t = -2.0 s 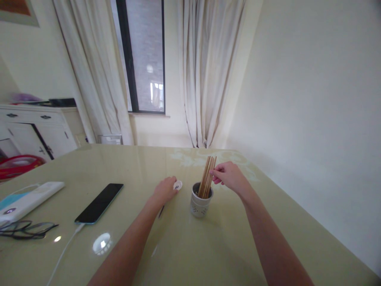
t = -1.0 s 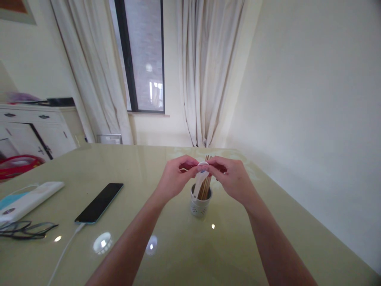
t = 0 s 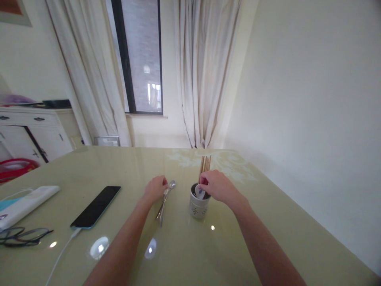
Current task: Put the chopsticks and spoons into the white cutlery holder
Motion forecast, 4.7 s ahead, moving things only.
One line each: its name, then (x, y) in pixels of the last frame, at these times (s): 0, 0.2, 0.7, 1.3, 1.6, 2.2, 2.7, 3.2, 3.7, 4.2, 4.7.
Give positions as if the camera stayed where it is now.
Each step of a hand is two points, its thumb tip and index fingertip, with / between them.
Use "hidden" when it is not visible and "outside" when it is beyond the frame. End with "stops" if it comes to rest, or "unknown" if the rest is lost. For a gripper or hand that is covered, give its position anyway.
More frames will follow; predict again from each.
white cutlery holder: (199, 205) (199, 205) (199, 205) (199, 205) (199, 205) (199, 205) (199, 205) (199, 205) (199, 205) (195, 207) (213, 198)
short metal spoon: (163, 207) (163, 202) (202, 170) (209, 179) (208, 186) stops
long thin metal spoon: (166, 197) (166, 197) (166, 197) (163, 202) (164, 201) (193, 179) (211, 165) (200, 173) (198, 177) (177, 198) (177, 198)
left hand: (166, 185)/(166, 185) (173, 177)/(171, 178) (189, 160)/(187, 161) (171, 187)/(172, 185) (175, 184)/(173, 185) (196, 160)/(193, 159) (198, 182)/(196, 176) (196, 188)/(197, 186) (197, 189)/(196, 188) (185, 181)/(186, 183) (175, 197)/(174, 205)
right hand: (199, 187)/(202, 188) (199, 182)/(203, 188) (205, 164)/(203, 165) (210, 171)/(211, 177) (209, 181)/(214, 187) (195, 169)/(192, 166) (215, 151)/(213, 152) (202, 164)/(199, 162) (200, 165)/(199, 168) (193, 202)/(196, 201) (213, 192)/(212, 195)

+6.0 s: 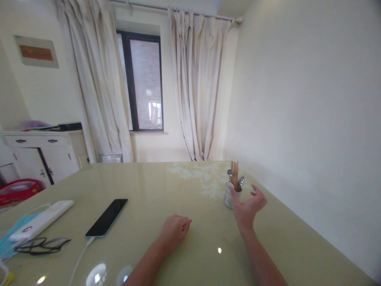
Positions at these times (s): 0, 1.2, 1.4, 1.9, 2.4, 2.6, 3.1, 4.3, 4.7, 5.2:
white cutlery holder: (230, 198) (191, 214) (184, 214) (177, 225) stops
short metal spoon: (240, 184) (240, 184) (240, 184) (240, 184) (240, 184) (240, 184) (240, 184) (240, 184) (190, 203) (190, 205)
bunch of wooden chopsticks: (235, 176) (235, 176) (235, 176) (235, 176) (179, 197) (180, 197) (180, 198) (178, 193) (170, 179) (150, 178)
left hand: (189, 220)/(182, 232) (194, 221)/(191, 202) (190, 225)/(187, 203) (167, 248)/(181, 211) (180, 177)/(178, 183) (180, 179)/(178, 182) (182, 179)/(179, 184) (184, 179)/(183, 186) (172, 166)/(173, 168) (140, 160)/(140, 162)
right hand: (231, 187)/(251, 184) (184, 220)/(192, 203) (183, 223)/(189, 202) (175, 238)/(181, 205) (182, 181)/(182, 179) (177, 180)/(178, 184) (178, 183)/(179, 186) (183, 212)/(181, 205) (184, 215)/(181, 204) (185, 214)/(183, 204)

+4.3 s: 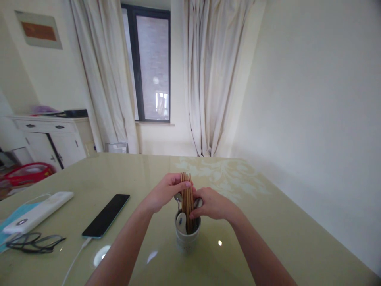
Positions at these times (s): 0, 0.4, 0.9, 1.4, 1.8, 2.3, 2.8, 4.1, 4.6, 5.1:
short metal spoon: (198, 204) (198, 206) (197, 207) (197, 205) (197, 201) (196, 205) (197, 208) (201, 193) (191, 173) (141, 201)
long thin metal spoon: (179, 203) (179, 203) (179, 203) (179, 203) (179, 203) (179, 203) (189, 200) (148, 217) (146, 221) (146, 221)
bunch of wooden chopsticks: (188, 201) (180, 188) (153, 186) (153, 226) (154, 225) stops
left hand: (194, 183)/(192, 190) (181, 167)/(182, 168) (143, 156)/(143, 158) (171, 193)/(164, 198) (166, 192)/(166, 193) (171, 184)/(171, 183) (189, 184)/(187, 185) (159, 196)/(153, 196) (187, 178)/(188, 174) (144, 196)/(146, 193)
right hand: (191, 218)/(189, 210) (192, 222)/(189, 209) (193, 220)/(190, 208) (189, 217)/(191, 205) (191, 205)/(193, 200) (191, 202)/(194, 199) (194, 203)/(195, 202) (205, 173)/(206, 178) (196, 180)/(194, 167) (183, 212)/(181, 212)

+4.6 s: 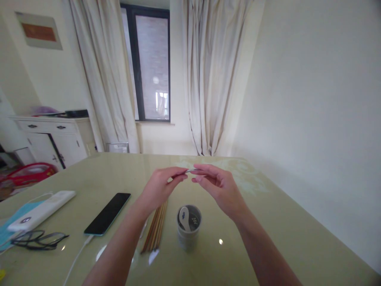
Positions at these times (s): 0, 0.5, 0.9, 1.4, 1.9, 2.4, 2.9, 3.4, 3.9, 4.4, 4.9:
white cutlery holder: (189, 234) (189, 234) (189, 234) (189, 234) (189, 234) (189, 234) (173, 210) (173, 211) (173, 211) (200, 224) (205, 247)
white ceramic spoon: (185, 218) (184, 219) (186, 217) (190, 190) (155, 187) (148, 201) (148, 201) (148, 201) (148, 201) (148, 201) (160, 195)
short metal spoon: (190, 172) (142, 200) (143, 212) (140, 223) (140, 223) (140, 223) (140, 223) hidden hidden hidden hidden
bunch of wooden chopsticks: (156, 225) (156, 225) (156, 225) (156, 225) (156, 225) (156, 225) (156, 225) (156, 225) (156, 225) (165, 201) (169, 206)
left hand: (187, 176)/(188, 173) (144, 194)/(146, 192) (146, 198)/(146, 197) (178, 178)/(182, 180) (157, 179)/(158, 180) (147, 194)/(146, 192) (152, 191)/(151, 188) (173, 183)/(171, 177) (157, 192)/(159, 188) (171, 200)/(167, 191) (171, 212)/(168, 198)
right hand: (195, 178)/(194, 165) (183, 210)/(181, 210) (189, 202)/(187, 207) (201, 178)/(200, 180) (188, 205)/(186, 194) (190, 203)/(188, 206) (183, 195)/(181, 193) (190, 199)/(190, 197) (199, 208)/(198, 221) (197, 236)/(196, 207) (207, 272)/(198, 227)

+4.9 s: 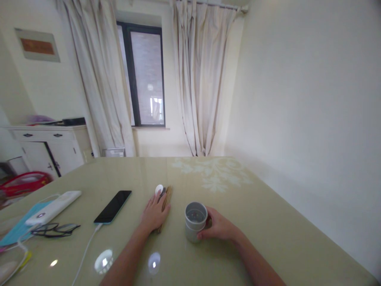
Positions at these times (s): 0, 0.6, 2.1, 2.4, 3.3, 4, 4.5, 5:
white ceramic spoon: (158, 191) (168, 191) stops
bunch of wooden chopsticks: (167, 200) (178, 195) stops
wooden chopstick: hidden hidden hidden (183, 196) (209, 195) (194, 199) stops
left hand: (168, 205)/(165, 194) (176, 208)/(177, 203) (176, 208)/(174, 211) (179, 203)/(177, 206) (194, 200)/(200, 199) (177, 204)/(178, 205) (173, 209)/(173, 208) (181, 210)/(182, 213)
right hand: (198, 243)/(191, 212) (196, 243)/(189, 211) (198, 190)/(201, 198) (202, 188)/(198, 196) (212, 184)/(208, 188) (197, 194)/(194, 197) (198, 193)/(195, 200) (193, 198)/(193, 206)

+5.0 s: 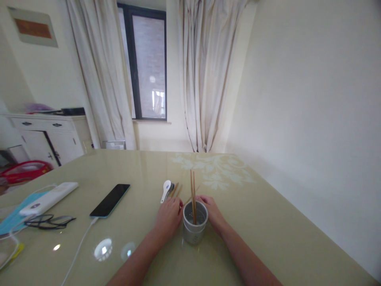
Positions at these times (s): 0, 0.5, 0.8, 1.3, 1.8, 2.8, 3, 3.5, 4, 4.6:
wooden chopstick: (188, 201) (224, 182) (212, 191) (195, 195) (195, 195) hidden hidden hidden hidden hidden
wooden chopstick: hidden hidden (181, 199) (188, 195) (228, 181) (198, 195) stops
wooden chopstick: hidden hidden hidden hidden hidden (202, 191) (222, 183) (206, 195) (198, 195) (198, 195)
wooden chopstick: hidden hidden hidden hidden hidden hidden hidden (175, 196) (201, 194) (222, 190)
left hand: (181, 207)/(181, 209) (175, 202)/(176, 202) (174, 205)/(174, 206) (183, 200)/(184, 203) (171, 199)/(172, 200) (184, 201)/(184, 207) (172, 198)/(172, 200) (169, 202)/(168, 203) (186, 204)/(186, 207) (164, 199)/(164, 198)
right hand: (193, 195)/(192, 203) (229, 179)/(227, 181) (219, 182)/(216, 181) (198, 191)/(195, 197) (237, 178)/(233, 180) (200, 190)/(199, 195) (231, 179)/(228, 182) (210, 186)/(205, 185) (196, 193)/(194, 202) (233, 180)/(229, 180)

